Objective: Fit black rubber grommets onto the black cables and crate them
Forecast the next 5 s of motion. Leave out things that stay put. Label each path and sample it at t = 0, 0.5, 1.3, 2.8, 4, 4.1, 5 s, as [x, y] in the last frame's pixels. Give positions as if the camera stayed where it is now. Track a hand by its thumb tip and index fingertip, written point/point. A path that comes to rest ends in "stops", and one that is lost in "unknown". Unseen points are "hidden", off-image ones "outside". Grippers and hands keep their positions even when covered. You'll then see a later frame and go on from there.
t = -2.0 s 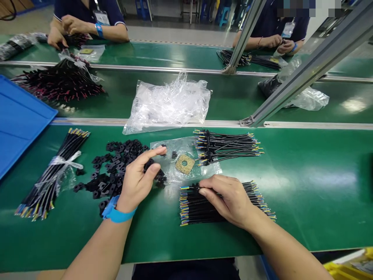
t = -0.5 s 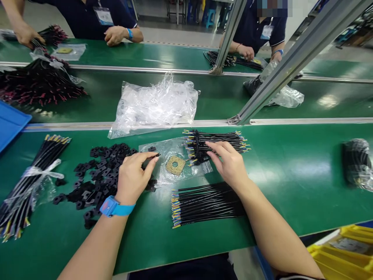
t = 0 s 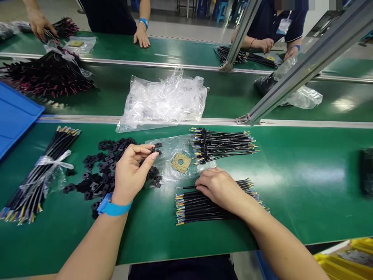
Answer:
black cable: [213, 185] [222, 178] [220, 175] [209, 183] [209, 191] [208, 192] [208, 194]
black rubber grommet: [156, 150] [152, 151] [154, 151] [177, 177] [182, 192] [181, 193] [185, 196]
left hand: [156, 154]/[149, 154] [154, 152]/[147, 151] [155, 153]/[147, 150] [183, 183]/[174, 169] [186, 197]/[187, 170] [186, 199]/[187, 170] [191, 199]/[195, 174]
right hand: [197, 186]/[198, 187] [197, 175]/[192, 172] [197, 172]/[193, 173] [200, 185]/[191, 179] [190, 195]/[186, 197] [190, 196]/[187, 196] [190, 196]/[188, 201]

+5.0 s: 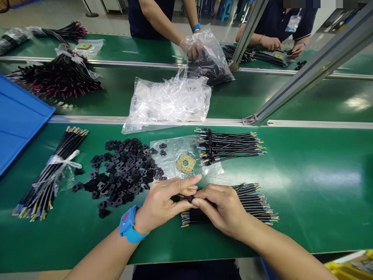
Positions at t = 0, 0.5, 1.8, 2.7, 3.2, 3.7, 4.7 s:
black cable: hidden hidden [219, 188] [222, 180] [224, 181] [219, 181] [218, 193]
black rubber grommet: hidden hidden hidden [163, 158] [168, 160] [176, 169] [192, 191]
left hand: [196, 202]/[201, 176] [195, 203]/[198, 175] [159, 165]/[163, 160] [163, 160]/[164, 155] [171, 164]/[167, 158] [181, 172]/[176, 166] [193, 193]/[193, 188]
right hand: [196, 199]/[193, 204] [193, 195]/[193, 201] [203, 188]/[203, 189] [202, 176]/[199, 179] [204, 175]/[198, 172] [208, 179]/[197, 173] [198, 192]/[193, 194]

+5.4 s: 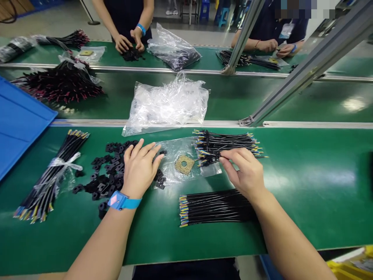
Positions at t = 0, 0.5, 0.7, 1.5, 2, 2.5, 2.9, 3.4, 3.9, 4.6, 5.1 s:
black cable: [233, 156] [230, 159] [228, 145] hidden hidden hidden hidden hidden hidden hidden hidden
black rubber grommet: [214, 156] [212, 159] [209, 144] hidden hidden hidden hidden hidden hidden hidden hidden
black cable: hidden hidden hidden [217, 192] [222, 178] [222, 177] [216, 180] [221, 184] [216, 187] [213, 185] [214, 184]
black rubber grommet: hidden hidden hidden [163, 158] [162, 157] [172, 162] [175, 167] [185, 179] [192, 190] [191, 186] [193, 184]
left hand: [160, 155]/[160, 147] [162, 159]/[163, 159] [165, 163]/[164, 164] [163, 160]/[165, 155] [161, 160]/[162, 155] [175, 165]/[171, 161] [178, 169]/[176, 165] [186, 182]/[184, 176] [190, 190]/[191, 188] [190, 188]/[190, 183] [176, 184]/[175, 166]
right hand: [222, 159]/[218, 157] [221, 156]/[215, 154] [222, 150]/[214, 144] [206, 200]/[207, 202] [204, 176]/[197, 176] [205, 174]/[196, 168] [205, 178]/[193, 172] [203, 186]/[196, 180] [196, 189]/[194, 193] [194, 189]/[192, 190] [200, 183]/[195, 184]

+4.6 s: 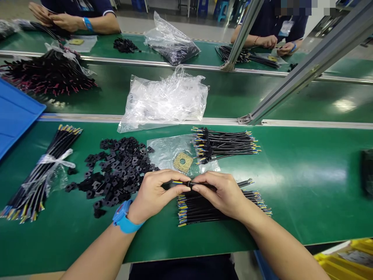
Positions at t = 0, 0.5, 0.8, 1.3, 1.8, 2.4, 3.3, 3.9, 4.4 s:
black cable: [212, 184] [214, 182] [227, 143] hidden hidden hidden hidden hidden hidden
black rubber grommet: [190, 184] [192, 182] [210, 141] hidden hidden hidden hidden hidden hidden
black cable: hidden hidden hidden [217, 189] [218, 186] [219, 178] [218, 179] [217, 181] [217, 183]
black rubber grommet: hidden hidden hidden [161, 172] [164, 169] [159, 161] [172, 164] [181, 173] [191, 183]
left hand: [189, 187]/[190, 182] [175, 182]/[174, 164] [159, 173]/[156, 169] [164, 174]/[164, 174] [169, 171]/[167, 168] [163, 163]/[161, 157] [174, 162]/[176, 160] [182, 174]/[182, 168] [188, 185]/[190, 181]
right hand: [193, 187]/[191, 188] [199, 181]/[194, 182] [221, 150]/[214, 140] [200, 196]/[198, 193] [201, 185]/[199, 187] [203, 173]/[197, 174] [201, 178]/[187, 169] [199, 178]/[194, 175] [197, 186]/[192, 187]

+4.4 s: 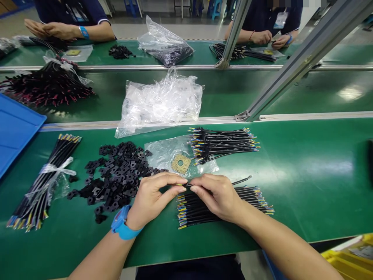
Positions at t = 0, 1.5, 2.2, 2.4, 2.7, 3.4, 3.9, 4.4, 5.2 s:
black cable: hidden [214, 188] [217, 179] [223, 175] [229, 179] [213, 180] [213, 180] [214, 185] [210, 190]
black rubber grommet: hidden [164, 176] [157, 163] [158, 163] [161, 164] [168, 171] [171, 178] [180, 185] [186, 192]
left hand: [184, 187]/[187, 182] [165, 176]/[166, 181] [158, 165]/[161, 159] [158, 165]/[160, 159] [162, 167]/[162, 161] [171, 172]/[170, 166] [174, 182]/[172, 174] [183, 189]/[182, 182] [187, 195]/[188, 169]
right hand: [193, 187]/[188, 188] [198, 192]/[200, 194] [195, 177]/[193, 177] [197, 173]/[193, 175] [200, 174]/[193, 171] [200, 180]/[188, 176] [205, 184]/[192, 177] [198, 190]/[191, 186] [187, 192]/[188, 200]

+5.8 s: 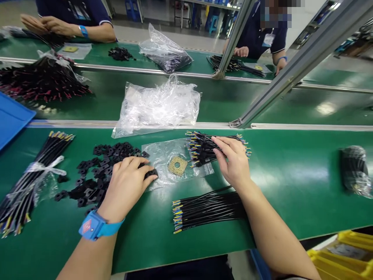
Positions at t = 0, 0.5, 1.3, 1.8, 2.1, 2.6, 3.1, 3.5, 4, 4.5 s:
black cable: hidden [212, 197] [222, 182] [208, 181] [208, 180] [206, 188] [204, 192] [219, 167] [220, 142] [217, 143]
black rubber grommet: hidden [161, 173] [162, 165] [168, 169] [169, 169] [179, 187] [184, 193] [202, 166] [203, 140] [200, 141]
left hand: [155, 172]/[154, 171] [160, 175]/[159, 180] [165, 167]/[157, 157] [168, 168]/[163, 160] [170, 172]/[162, 161] [181, 191]/[175, 171] [187, 196]/[188, 173] [159, 175]/[152, 149] [154, 177]/[154, 179] [167, 177]/[167, 177]
right hand: [217, 149]/[211, 141] [197, 203]/[196, 203] [198, 175]/[192, 174] [197, 179]/[186, 173] [198, 181]/[187, 174] [194, 188]/[187, 185] [188, 192]/[186, 201] [208, 171]/[200, 168] [214, 141]/[206, 135] [234, 150]/[224, 143]

